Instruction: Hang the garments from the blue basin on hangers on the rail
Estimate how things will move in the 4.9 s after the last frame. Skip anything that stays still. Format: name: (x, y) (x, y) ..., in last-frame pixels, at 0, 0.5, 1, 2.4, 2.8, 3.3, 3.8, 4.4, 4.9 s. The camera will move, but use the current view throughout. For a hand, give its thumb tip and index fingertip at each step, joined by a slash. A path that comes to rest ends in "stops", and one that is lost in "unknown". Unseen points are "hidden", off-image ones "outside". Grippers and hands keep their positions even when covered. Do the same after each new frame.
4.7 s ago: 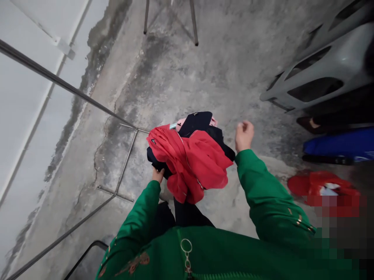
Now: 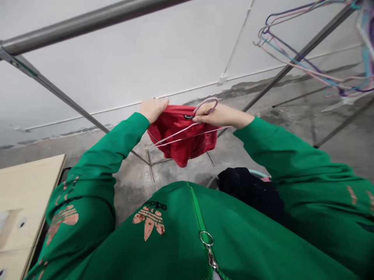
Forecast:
red collared shirt: (181, 135) (194, 130) (209, 123) (172, 126) (177, 127) (182, 137) (189, 138) (190, 143) (198, 151)
pink hanger: (192, 127) (209, 113) (216, 98) (176, 98) (177, 104) (164, 108) (195, 117) (220, 113) (212, 119)
left hand: (160, 109)/(164, 105) (165, 121)/(170, 116) (195, 104)/(196, 97) (156, 100)/(160, 89) (157, 103)/(163, 95) (146, 109)/(155, 101) (158, 119)/(158, 97) (132, 129)/(131, 132) (139, 144)/(144, 132)
right hand: (191, 125)/(200, 127) (211, 100)/(220, 106) unknown

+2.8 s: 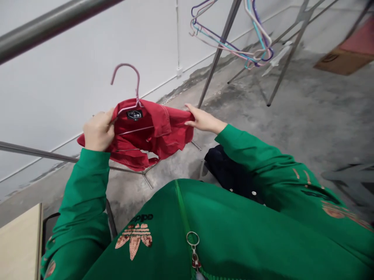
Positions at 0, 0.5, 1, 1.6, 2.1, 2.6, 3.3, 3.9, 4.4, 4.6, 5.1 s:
red collared shirt: (146, 135) (154, 141) (156, 142) (153, 151) (166, 160) (139, 189) (146, 197) (172, 187) (164, 195) (151, 204) (117, 222)
pink hanger: (138, 113) (127, 120) (157, 120) (177, 110) (171, 120) (158, 145) (141, 145) (149, 138) (168, 134) (157, 141) (60, 153)
left hand: (114, 120)/(118, 109) (106, 129)/(113, 118) (121, 135)/(114, 113) (98, 153)/(99, 156) (114, 164)/(115, 151) (106, 171)/(111, 158) (97, 163)/(102, 158) (104, 175)/(111, 164) (93, 180)/(100, 172) (90, 175)/(97, 169) (102, 211)/(105, 204)
right hand: (186, 123)/(183, 107) (190, 122)/(186, 122) (182, 125)/(175, 127) (197, 113)/(193, 115) (195, 119)/(189, 120) (179, 147)/(180, 146) (192, 144)/(188, 144) (211, 131)/(194, 130) (217, 129)/(203, 130) (197, 150)/(192, 152) (90, 164)/(102, 156)

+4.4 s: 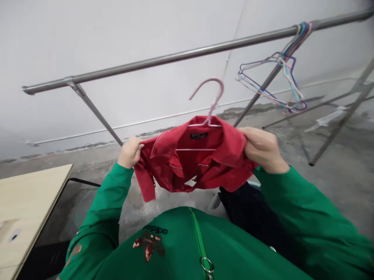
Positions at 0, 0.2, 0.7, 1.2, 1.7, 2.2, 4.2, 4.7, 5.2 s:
red collared shirt: (196, 158) (188, 159) (162, 164) (125, 148) (120, 141) (135, 130) stops
pink hanger: (206, 130) (194, 133) (137, 117) (103, 99) (102, 91) stops
navy jacket: (251, 214) (251, 214) (251, 214) (251, 214) (251, 214) (275, 202) (233, 140) (270, 171) (248, 174)
left hand: (140, 145)/(143, 144) (137, 142)/(140, 142) (125, 178)/(127, 176) (124, 200)/(128, 200) (145, 195)/(148, 196) (194, 201)/(194, 201) (207, 106)/(203, 97) (205, 162)/(204, 154) (199, 152)/(195, 152)
right hand: (245, 137)/(233, 136) (225, 147)/(219, 150) (155, 126)/(157, 129) (113, 113)/(112, 117) (143, 167)/(141, 159) (255, 210)/(260, 209) (258, 153)/(243, 145) unknown

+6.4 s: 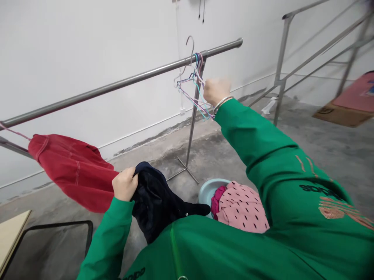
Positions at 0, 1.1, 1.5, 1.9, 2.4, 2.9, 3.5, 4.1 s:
navy jacket: (158, 201) (153, 183) (165, 177) (161, 175) (149, 175) (147, 179) (142, 175) (141, 173)
white wire hanger: (193, 84) (157, 182) (162, 171) (166, 160) (161, 145) (154, 159) (131, 153) (120, 157)
left hand: (136, 171)/(137, 172) (142, 154)/(144, 151) (125, 168)/(131, 159) (153, 175)/(146, 156) (145, 146)/(145, 141) (133, 158)/(133, 151) (114, 159)/(113, 149) (108, 159)/(108, 152)
right hand: (206, 90)/(205, 92) (157, 172)/(163, 175) unknown

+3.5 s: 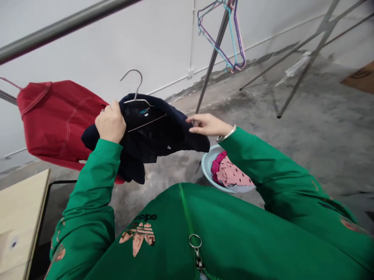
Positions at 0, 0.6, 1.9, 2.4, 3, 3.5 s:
navy jacket: (152, 132) (150, 131) (170, 132) (168, 138) (167, 140) (174, 136)
white wire hanger: (139, 109) (127, 112) (160, 110) (170, 110) (166, 115) (161, 115)
left hand: (121, 114)/(118, 104) (115, 112)/(113, 106) (143, 132)/(133, 124) (129, 138)/(126, 126) (128, 144)/(129, 134) (138, 138)/(137, 135)
right hand: (191, 124)/(187, 119) (189, 117)/(185, 116) (191, 110)/(185, 111) (198, 106)/(192, 108) (191, 108)/(184, 111) (181, 106)/(177, 107)

